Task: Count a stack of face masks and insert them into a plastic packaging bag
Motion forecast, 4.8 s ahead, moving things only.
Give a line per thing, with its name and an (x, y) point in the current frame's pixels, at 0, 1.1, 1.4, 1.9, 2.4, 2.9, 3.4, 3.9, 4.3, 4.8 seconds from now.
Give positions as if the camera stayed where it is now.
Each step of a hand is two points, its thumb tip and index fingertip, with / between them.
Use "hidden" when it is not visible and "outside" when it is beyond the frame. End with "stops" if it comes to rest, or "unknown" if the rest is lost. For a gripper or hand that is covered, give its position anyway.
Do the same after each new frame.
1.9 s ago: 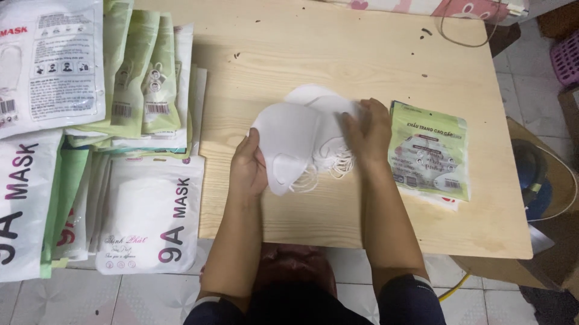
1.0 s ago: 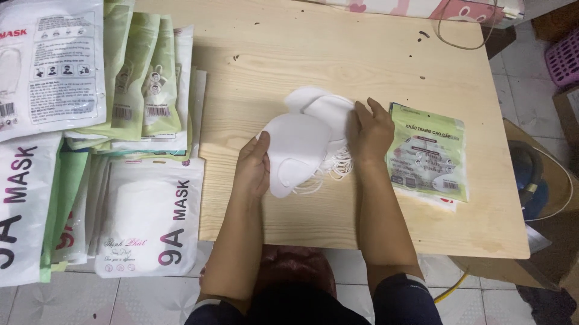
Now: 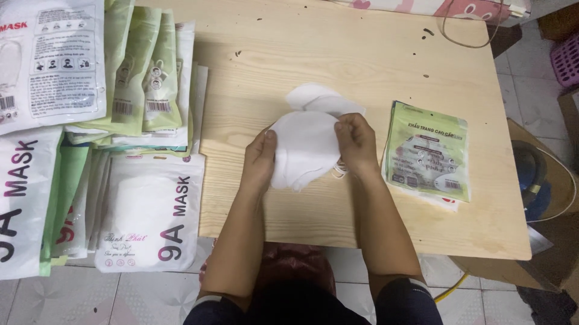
stack of white face masks: (297, 155) (285, 145) (283, 143) (284, 149) (295, 152) (284, 150) (298, 154) (285, 148) (290, 147) (277, 141)
white face mask: (306, 144) (286, 139) (284, 137) hidden hidden hidden hidden hidden hidden hidden
white face mask: hidden (335, 117) (344, 113) (315, 138) (302, 142) (324, 141) (300, 152) (286, 146) (291, 145) (277, 140)
white face mask: hidden hidden hidden hidden hidden hidden (333, 113) (333, 113) (336, 115) (350, 120)
left hand: (268, 130)/(278, 120) (254, 131)/(262, 124) (253, 131)/(262, 124) (266, 130)/(278, 126) (270, 131)/(281, 127) (268, 129)/(279, 126) (270, 131)/(279, 127) (259, 133)/(255, 115) (270, 137)/(270, 120) (265, 132)/(267, 122)
right hand: (340, 123)/(338, 120) (340, 117)/(364, 91) (369, 105)/(376, 99) (346, 117)/(354, 114) (334, 123)/(339, 121) (350, 117)/(354, 114) (327, 126)/(335, 117) (330, 126)/(357, 100) (330, 125)/(339, 115) (366, 115)/(367, 110)

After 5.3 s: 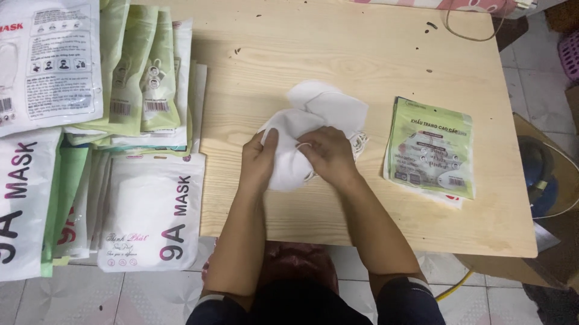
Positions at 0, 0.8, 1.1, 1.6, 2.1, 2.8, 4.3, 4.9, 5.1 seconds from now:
stack of white face masks: (289, 152) (287, 152) (286, 149) (283, 149) (297, 168) (298, 169) (289, 150) (289, 146) (287, 153)
white face mask: (342, 113) (336, 115) (345, 113) (312, 133) (298, 167) (299, 167) (296, 145) (290, 144) (288, 150)
left hand: (272, 128)/(280, 128) (272, 131)/(275, 134) (268, 130)/(272, 130) (266, 128)/(274, 128) (282, 136)/(294, 140) (284, 136)/(302, 149) (267, 129)/(279, 127) (263, 131)/(271, 126) (263, 131)/(271, 131)
right hand: (303, 144)/(301, 138) (335, 127)/(337, 121) (354, 112)/(356, 107) (336, 130)/(339, 127) (302, 153)/(306, 130) (309, 143)/(311, 140) (305, 148)/(308, 136) (327, 123)/(329, 115) (339, 123)/(366, 99)

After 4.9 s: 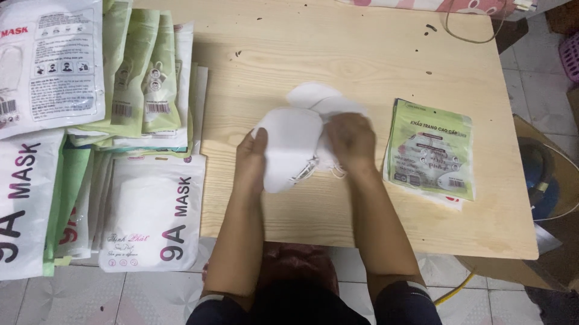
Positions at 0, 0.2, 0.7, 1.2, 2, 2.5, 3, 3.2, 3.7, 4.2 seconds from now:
white face mask: (339, 109) (339, 109) (337, 118) (345, 114) (293, 142) (289, 147) (287, 148) (291, 149) hidden hidden
white face mask: hidden hidden hidden hidden (334, 115) (334, 115) (354, 116) (347, 127) (300, 140) (307, 137)
right hand: (327, 124)/(329, 116) (339, 124)/(366, 100) (352, 111)/(368, 95) (371, 107)/(377, 102) (332, 123)/(331, 124) (342, 126)/(367, 98) (384, 108)/(397, 98) (377, 111)/(389, 104) (328, 125)/(335, 123) (342, 120)/(350, 117)

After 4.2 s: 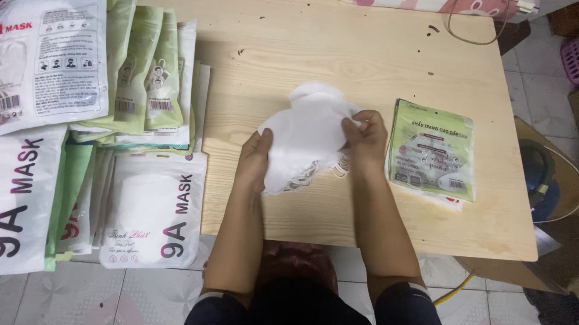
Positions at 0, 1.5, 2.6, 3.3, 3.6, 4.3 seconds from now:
white face mask: (309, 135) (289, 142) (290, 145) (290, 145) (289, 145) hidden
white face mask: hidden (336, 119) (335, 124) (335, 124) (335, 123) (306, 143)
right hand: (344, 120)/(353, 116) (345, 122)/(367, 97) (359, 119)/(361, 117) (351, 124)/(361, 113) (356, 119)/(361, 115) (332, 127)/(334, 125)

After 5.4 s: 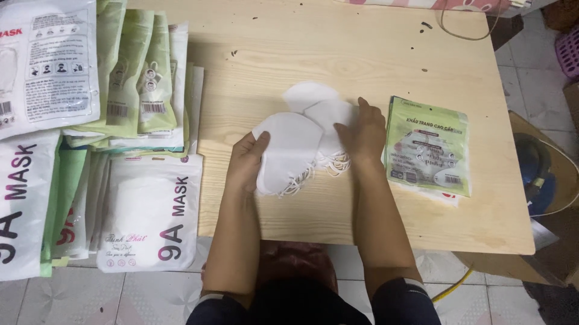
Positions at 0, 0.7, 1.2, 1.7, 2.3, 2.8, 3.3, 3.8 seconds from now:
white face mask: (329, 122) (361, 103) (352, 114) (307, 138) (295, 145) (294, 148) (287, 149) (290, 154)
left hand: (266, 133)/(271, 128) (265, 134)/(270, 130) (266, 135)/(271, 131) (266, 135)/(272, 130) (266, 133)/(272, 128) (269, 132)/(275, 130) (264, 139)/(252, 116) (270, 144)/(279, 136)
right hand: (340, 126)/(361, 100) (390, 108)/(392, 105) (368, 118)/(364, 108) (329, 132)/(329, 126) (329, 127)/(329, 122) (323, 129)/(324, 124) (333, 125)/(348, 106) (329, 128)/(357, 98)

